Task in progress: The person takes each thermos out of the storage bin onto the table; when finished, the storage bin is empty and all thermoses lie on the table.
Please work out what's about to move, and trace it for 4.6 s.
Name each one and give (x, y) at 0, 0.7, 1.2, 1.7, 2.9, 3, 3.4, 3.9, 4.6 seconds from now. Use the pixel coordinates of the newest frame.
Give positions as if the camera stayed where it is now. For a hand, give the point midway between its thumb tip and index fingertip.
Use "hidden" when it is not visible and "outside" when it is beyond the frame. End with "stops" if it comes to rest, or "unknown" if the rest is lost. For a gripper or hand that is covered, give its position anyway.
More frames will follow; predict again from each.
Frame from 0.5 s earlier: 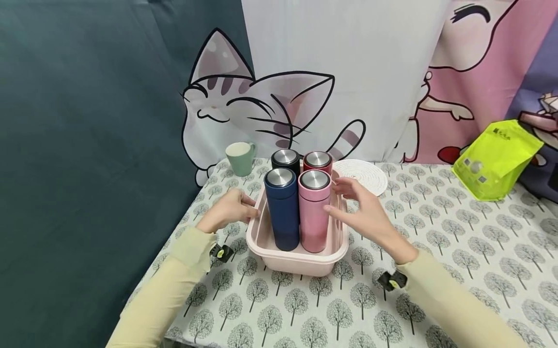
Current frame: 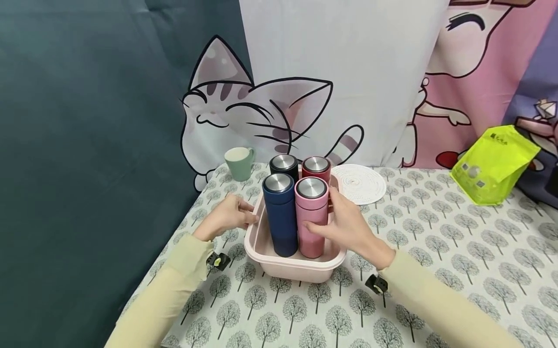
pink thermos: (311, 217) (341, 184) (381, 167) (375, 185) (358, 191) (357, 197) stops
red thermos: (316, 170) (316, 170) (316, 170) (316, 170) (316, 170) (316, 170) (316, 170) (316, 170) (307, 200)
right hand: (311, 209) (351, 175) (395, 165) (384, 177) (386, 180) (389, 182) (375, 192) (336, 185) (317, 190)

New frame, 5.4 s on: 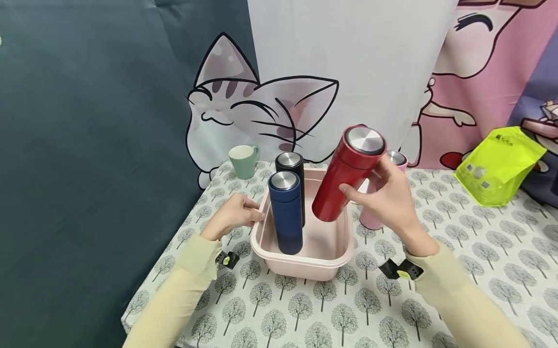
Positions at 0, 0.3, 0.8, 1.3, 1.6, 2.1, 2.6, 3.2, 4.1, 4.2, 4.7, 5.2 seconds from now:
red thermos: (346, 175) (367, 171) (396, 178) (397, 198) (406, 204) (418, 199) (423, 198) stops
right hand: (349, 169) (372, 166) (402, 174) (402, 192) (410, 196) (422, 188) (429, 187) (448, 183) (413, 182) (400, 182) (334, 194) (294, 201)

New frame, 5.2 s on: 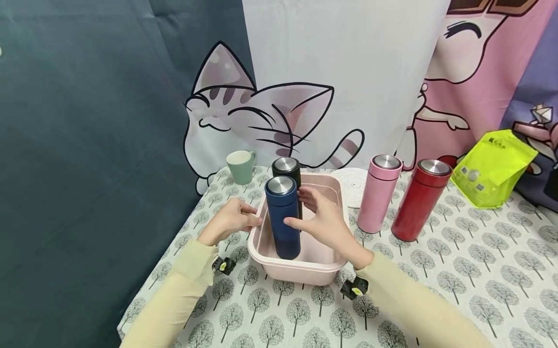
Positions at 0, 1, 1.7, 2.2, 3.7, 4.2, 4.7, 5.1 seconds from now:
navy blue thermos: (284, 218) (284, 223) (327, 196) (362, 181) (417, 204) (435, 212) (456, 207) (461, 204)
right hand: (291, 205) (282, 217) (327, 195) (369, 184) (428, 199) (450, 209) (474, 204) (483, 200)

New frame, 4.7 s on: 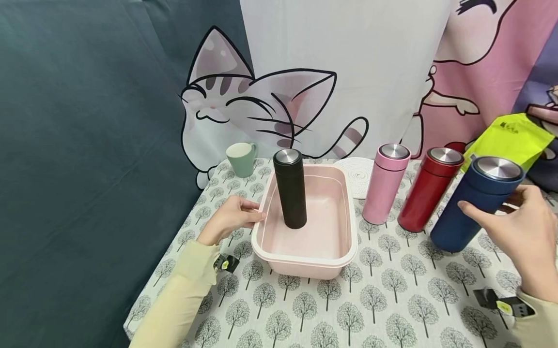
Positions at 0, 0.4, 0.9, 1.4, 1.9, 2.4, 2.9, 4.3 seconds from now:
navy blue thermos: (473, 204) (479, 200) (483, 198) (490, 201) stops
right hand: (488, 196) (497, 191) (501, 189) (511, 191) (497, 196) (459, 193) (415, 195) (319, 182)

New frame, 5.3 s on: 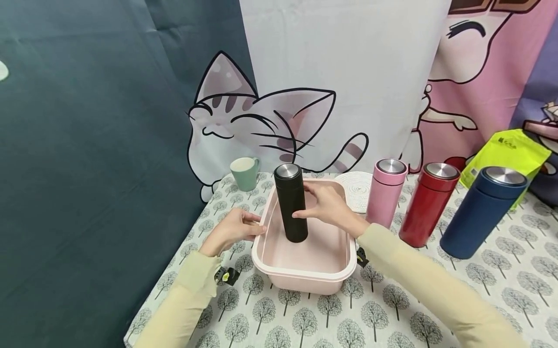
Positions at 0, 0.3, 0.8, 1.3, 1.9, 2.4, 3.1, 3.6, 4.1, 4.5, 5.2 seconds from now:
black thermos: (292, 203) (291, 204) (291, 204) (295, 203) (315, 198) (329, 193) (359, 184) (399, 183) (445, 195) (480, 204) (517, 230)
right hand: (293, 200) (292, 200) (291, 202) (296, 201) (314, 198) (330, 196) (362, 193) (401, 196) (448, 207) (480, 217) (519, 227)

